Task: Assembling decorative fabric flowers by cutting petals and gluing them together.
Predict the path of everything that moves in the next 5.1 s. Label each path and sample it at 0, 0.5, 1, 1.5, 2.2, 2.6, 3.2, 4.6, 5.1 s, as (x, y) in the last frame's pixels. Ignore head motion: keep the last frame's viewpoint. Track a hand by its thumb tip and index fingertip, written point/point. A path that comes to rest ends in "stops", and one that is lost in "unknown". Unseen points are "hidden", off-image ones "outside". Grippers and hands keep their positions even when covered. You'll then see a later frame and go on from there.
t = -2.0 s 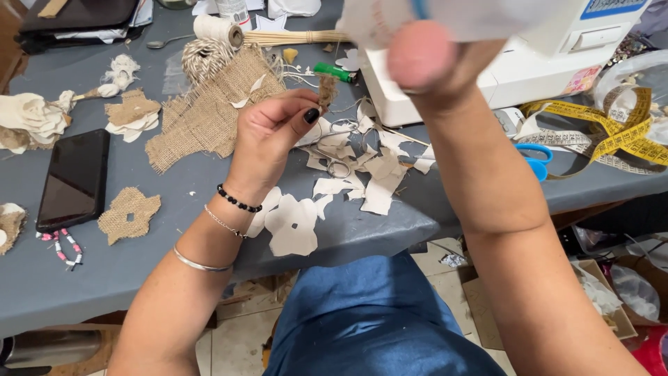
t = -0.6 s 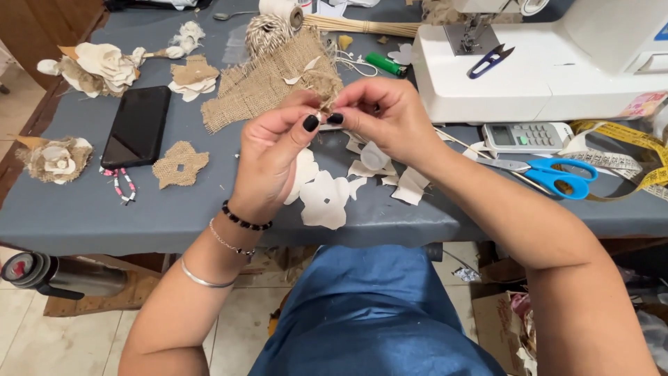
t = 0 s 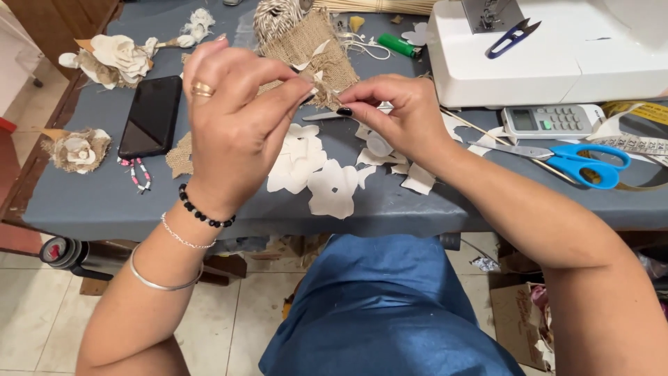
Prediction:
burlap flower bud on a stick: (325, 92) (323, 95) (325, 92) (326, 93) (331, 94) (330, 93) (328, 92) (358, 59) (338, 67)
left hand: (299, 82)/(310, 88) (306, 84)/(302, 89) (305, 93)/(311, 86) (329, 124)/(312, 101) (339, 121)/(315, 100) (344, 124)/(320, 102) (335, 118)/(313, 94) (331, 102)/(327, 76) (342, 83)/(337, 83)
right hand: (345, 107)/(342, 100) (343, 111)/(340, 104) (344, 109)/(342, 101) (345, 106)/(341, 100) (347, 105)/(344, 99) (346, 105)/(344, 98) (347, 103)/(344, 97) (357, 81)/(359, 72) (347, 89)/(348, 86)

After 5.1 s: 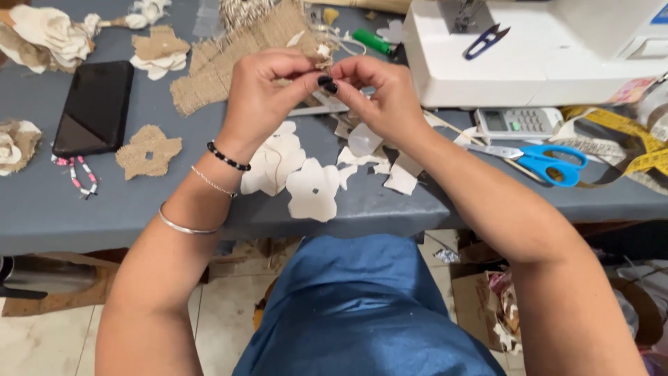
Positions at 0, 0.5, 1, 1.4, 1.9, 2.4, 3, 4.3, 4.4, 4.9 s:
burlap flower bud on a stick: (324, 59) (309, 68) (135, 174) (137, 214) (182, 198) (228, 244) (222, 286) (191, 252) (190, 251) (183, 247)
large white fabric petal cutout: (278, 162) (278, 162) (278, 162) (278, 162) (278, 162) (278, 162) (267, 155) (276, 175) (274, 176) (287, 125)
right hand: (333, 83)/(333, 80) (334, 79)/(330, 73) (317, 116)/(307, 115) (301, 141)/(284, 131) (289, 133)/(281, 135) (295, 143)/(275, 142) (281, 138)/(272, 141) (285, 169)/(291, 156) (289, 181)/(293, 161) (288, 110)/(283, 112)

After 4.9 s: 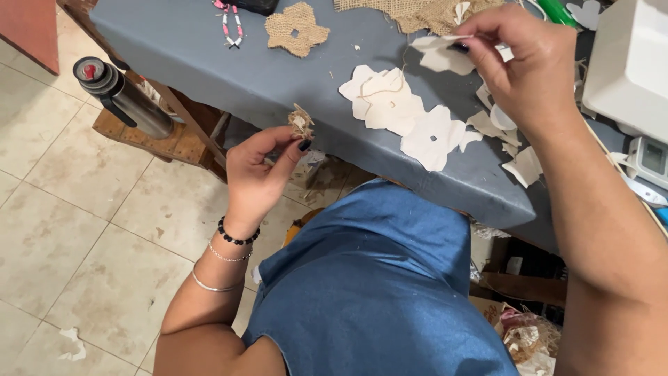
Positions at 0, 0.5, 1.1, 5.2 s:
burlap flower bud on a stick: (301, 123) (312, 124) (341, 102) (414, 46)
large white fabric petal cutout: (446, 53) (436, 66) (419, 74) (346, 80)
left hand: (303, 143)/(302, 134) (316, 143)/(314, 139) (343, 121)/(341, 117) (347, 59)/(356, 50)
right hand: (466, 35)/(462, 34) (454, 53)/(449, 48) (438, 63)/(430, 61) (470, 90)/(472, 85)

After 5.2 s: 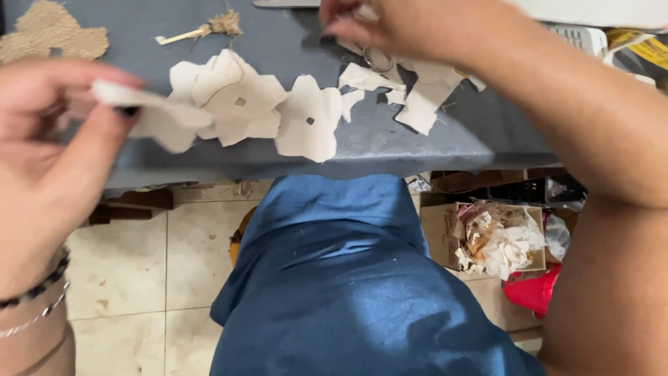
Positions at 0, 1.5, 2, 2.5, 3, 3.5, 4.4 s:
large white fabric petal cutout: (157, 115) hidden (324, 2) (323, 8) (310, 11) outside (263, 103)
small white fabric petal cutout: (309, 120) (309, 120) (309, 120) (309, 120) (309, 120) (309, 120) outside
white fabric petal cutout: (240, 101) (245, 105) (242, 73) (205, 32) (244, 91) (230, 91) (230, 91)
left hand: (132, 94)/(138, 75) (251, 157)/(238, 126) (188, 81)/(201, 67) (159, 53)/(177, 34) (243, 123)/(238, 116) unknown

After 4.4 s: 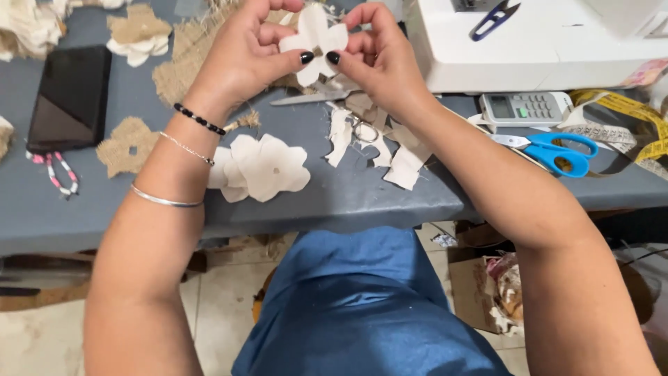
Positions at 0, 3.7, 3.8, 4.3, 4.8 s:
small white fabric petal cutout: (316, 48) hidden (255, 10) (283, 17) (282, 18)
silver metal scissors: (334, 96) (320, 58) (286, 71) (274, 67) (275, 69)
left hand: (299, 56)/(299, 11) (209, 13)/(192, 34) (231, 2)/(206, 22) (271, 23)/(258, 50) (268, 22)/(252, 47)
right hand: (331, 56)/(346, 30) (337, 105)/(326, 92) (304, 119)/(319, 113) (293, 117)/(315, 112) (292, 114)/(319, 110)

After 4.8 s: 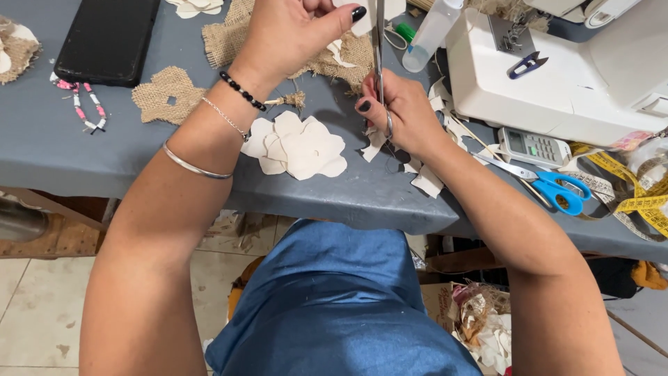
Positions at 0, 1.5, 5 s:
small white fabric petal cutout: (369, 10) (345, 13) (379, 66)
silver metal scissors: (379, 50) (383, 61) (391, 120)
left hand: (351, 11)/(328, 30) (320, 10)/(288, 6) (366, 59)/(332, 59)
right hand: (360, 100)/(375, 105) (376, 124)/(389, 112) (403, 83)/(397, 72)

